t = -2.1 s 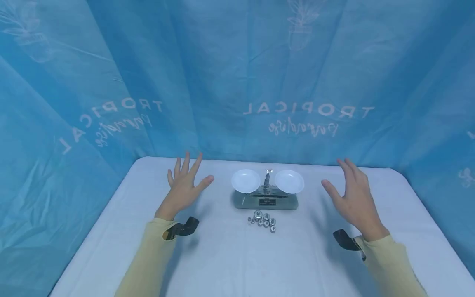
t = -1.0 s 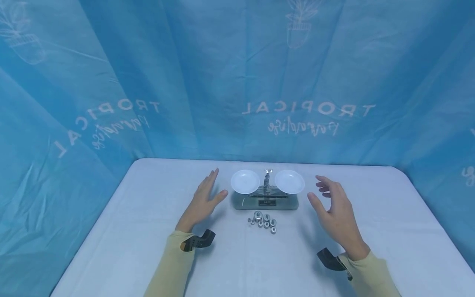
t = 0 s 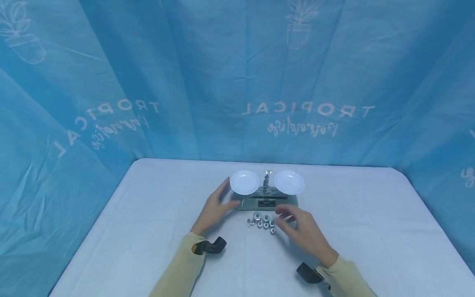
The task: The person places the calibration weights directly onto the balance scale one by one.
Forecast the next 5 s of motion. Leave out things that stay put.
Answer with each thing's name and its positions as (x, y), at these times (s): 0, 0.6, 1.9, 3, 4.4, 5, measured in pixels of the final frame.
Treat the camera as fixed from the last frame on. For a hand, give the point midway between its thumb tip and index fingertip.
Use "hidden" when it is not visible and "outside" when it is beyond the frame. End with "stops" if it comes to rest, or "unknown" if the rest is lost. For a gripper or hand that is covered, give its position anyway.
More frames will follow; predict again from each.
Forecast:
medium silver calibration weight: (272, 224) (272, 224) (273, 223) (279, 204) (292, 179) (293, 178)
right hand: (276, 216) (272, 222) (273, 221) (280, 203) (295, 176) (297, 175)

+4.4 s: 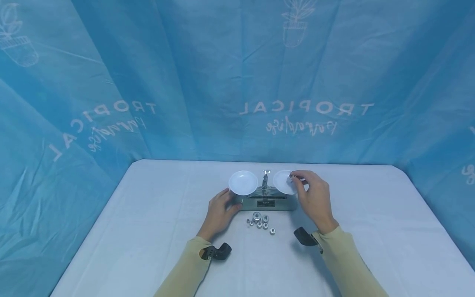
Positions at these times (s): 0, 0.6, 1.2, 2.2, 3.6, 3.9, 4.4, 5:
right hand: (294, 176) (296, 174) (295, 175) (289, 177) (266, 210) (264, 214) (264, 218) (264, 219)

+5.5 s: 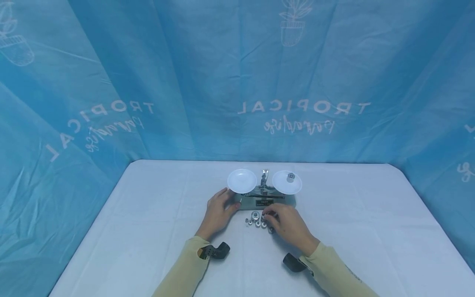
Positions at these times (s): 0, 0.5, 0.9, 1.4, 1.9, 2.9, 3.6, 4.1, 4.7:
medium silver calibration weight: (264, 217) (265, 215) (266, 211) (270, 205) (275, 199) (289, 187) (293, 185) stops
right hand: (264, 217) (266, 213) (268, 210) (271, 204) (277, 198) (291, 186) (296, 184) stops

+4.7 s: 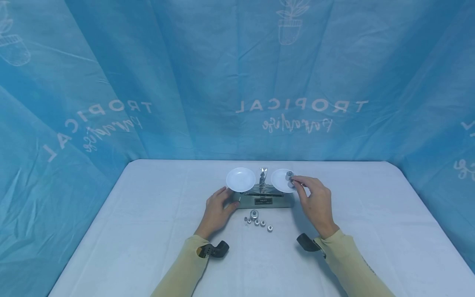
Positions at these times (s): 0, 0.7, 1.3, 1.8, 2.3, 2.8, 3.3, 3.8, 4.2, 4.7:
right hand: (295, 181) (295, 180) (293, 181) (286, 188) (278, 203) (276, 209) (271, 218) (269, 224) stops

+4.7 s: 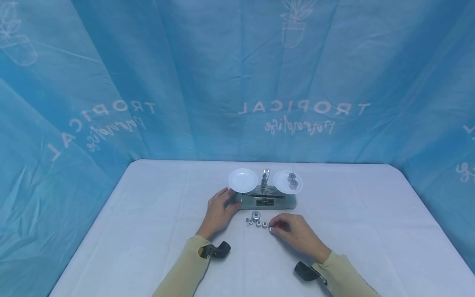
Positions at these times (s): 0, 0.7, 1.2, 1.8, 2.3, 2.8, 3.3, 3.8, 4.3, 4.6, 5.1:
small silver calibration weight: (271, 229) (271, 228) (272, 224) (274, 214) (280, 203) (284, 191) (285, 181) (284, 179) stops
right hand: (271, 228) (272, 228) (273, 223) (277, 215) (282, 203) (286, 190) (288, 180) (287, 176) (284, 176) (284, 175) (285, 180)

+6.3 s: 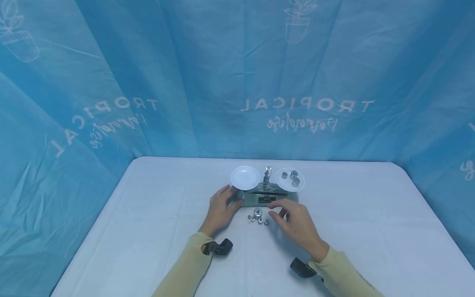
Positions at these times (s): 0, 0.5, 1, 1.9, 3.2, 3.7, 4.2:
small silver calibration weight: (266, 222) (266, 222) (266, 222) (266, 222) (270, 213) (275, 204) (279, 196)
right hand: (270, 212) (266, 217) (266, 221) (266, 222) (271, 212) (276, 205) (280, 196)

